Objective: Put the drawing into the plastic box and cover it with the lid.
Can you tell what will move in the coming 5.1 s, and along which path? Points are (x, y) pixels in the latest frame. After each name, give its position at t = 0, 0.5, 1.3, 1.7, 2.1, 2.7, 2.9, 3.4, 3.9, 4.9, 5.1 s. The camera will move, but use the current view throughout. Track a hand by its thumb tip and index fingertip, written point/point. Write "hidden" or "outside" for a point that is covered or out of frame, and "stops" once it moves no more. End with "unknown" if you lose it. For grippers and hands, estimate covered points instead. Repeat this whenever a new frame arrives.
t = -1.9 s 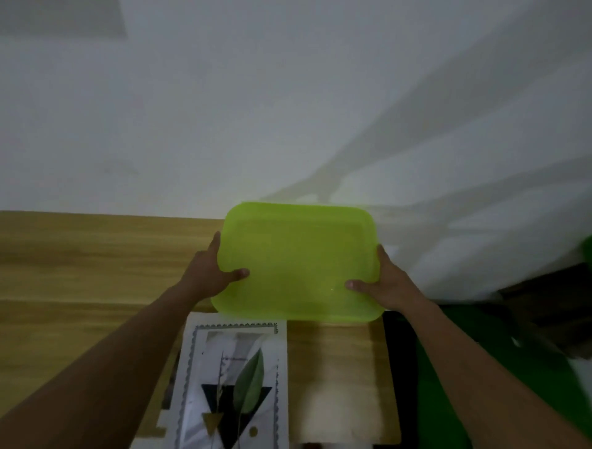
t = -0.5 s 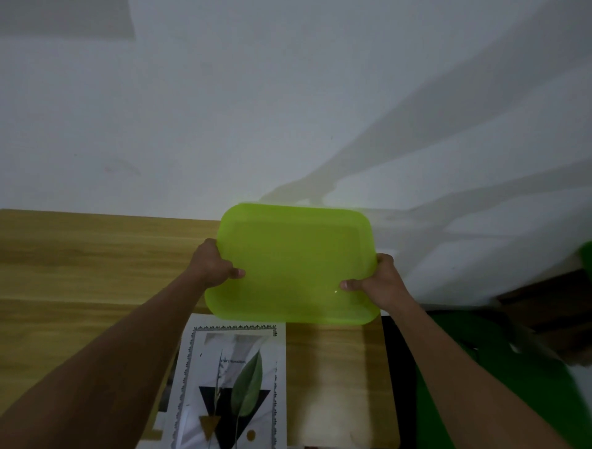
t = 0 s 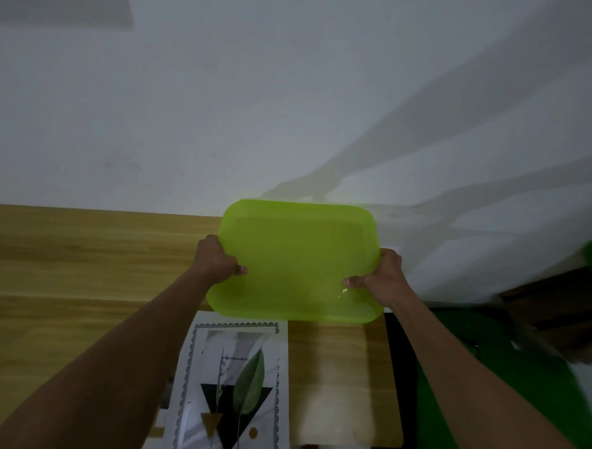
lime green plastic lid: (297, 261) (297, 260) (297, 259) (298, 259) (299, 258) (300, 256) (300, 258) (296, 255) (294, 254) (115, 257) (36, 268)
left hand: (248, 271)/(219, 247) (251, 271)/(216, 244) (257, 269)/(229, 228) (253, 270)/(233, 230) (251, 271)/(237, 232) (251, 269)/(239, 229) (253, 270)/(236, 229) (249, 263)/(225, 210) (249, 263)/(233, 210) (26, 278)/(25, 220) outside
right hand: (336, 285)/(365, 260) (344, 281)/(367, 261) (348, 249)/(369, 220) (341, 249)/(368, 221) (343, 247)/(369, 216) (351, 245)/(374, 208) (353, 246)/(376, 209) (348, 245)/(371, 219) (366, 279)/(378, 243) (216, 274)/(231, 228) (132, 283)/(141, 245)

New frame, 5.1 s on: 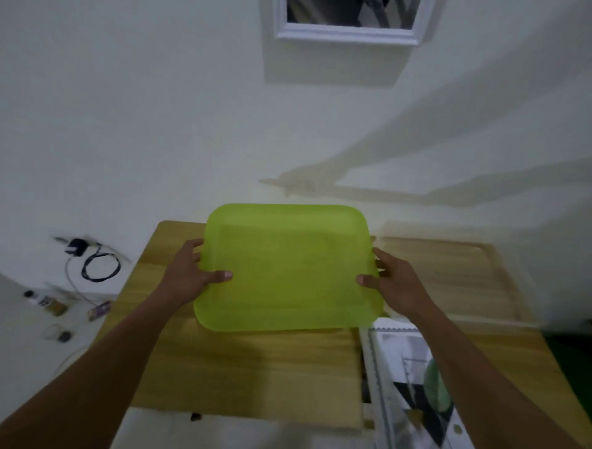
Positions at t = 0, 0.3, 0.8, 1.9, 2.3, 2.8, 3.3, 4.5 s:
lime green plastic lid: (288, 267) (236, 274) (235, 276) (231, 270) stops
left hand: (240, 281)/(209, 243) (189, 282)/(173, 253) (190, 279)/(177, 263) (342, 351)/(316, 315) (392, 410)/(379, 383) (396, 397)/(357, 363) (395, 390)/(368, 362) (398, 392)/(379, 348)
right hand: (358, 282)/(363, 251) (287, 284)/(299, 266) (284, 285)/(297, 268) (401, 362)/(411, 328) (448, 411)/(457, 382) (448, 417)/(461, 388) (446, 418)/(459, 392) (446, 421)/(460, 382)

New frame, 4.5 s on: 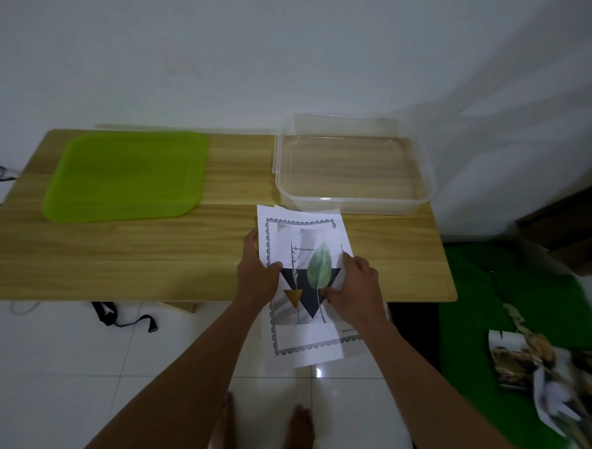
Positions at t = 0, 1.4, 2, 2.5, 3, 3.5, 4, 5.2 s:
paper drawing with leaf and triangles: (308, 280) (298, 279) (331, 245) (385, 201) (382, 178) (363, 156) (349, 179) (349, 178)
left hand: (276, 267)/(261, 230) (253, 257)/(251, 201) (279, 230)/(270, 178) (294, 165)/(281, 139) (278, 177)/(273, 150) (278, 171)/(275, 141) (277, 174)/(275, 143) (281, 161)/(274, 139)
right hand: (322, 288)/(342, 257) (331, 281)/(344, 224) (371, 237)/(400, 177) (426, 181)/(431, 127) (407, 149)/(382, 110) (376, 130)/(341, 98) (356, 153)/(324, 125) (344, 150)/(334, 129)

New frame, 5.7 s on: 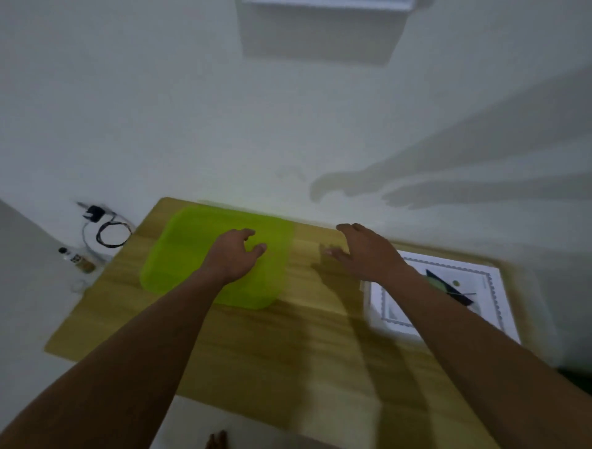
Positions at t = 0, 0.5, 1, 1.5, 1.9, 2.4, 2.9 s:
lime green plastic lid: (215, 256) (224, 256) (222, 263) (284, 267) (405, 291) (443, 297) (439, 289)
left hand: (264, 244)/(252, 232) (160, 244)/(153, 233) (155, 258)/(149, 235) (211, 272)/(210, 229) (346, 296)/(330, 262) (395, 296)/(376, 267) (390, 284)/(366, 253)
right hand: (329, 246)/(338, 225) (253, 257)/(278, 245) (255, 273)/(286, 261) (348, 289)/(375, 266) (499, 321)/(510, 299) (535, 320)/(546, 304) (527, 303)/(538, 294)

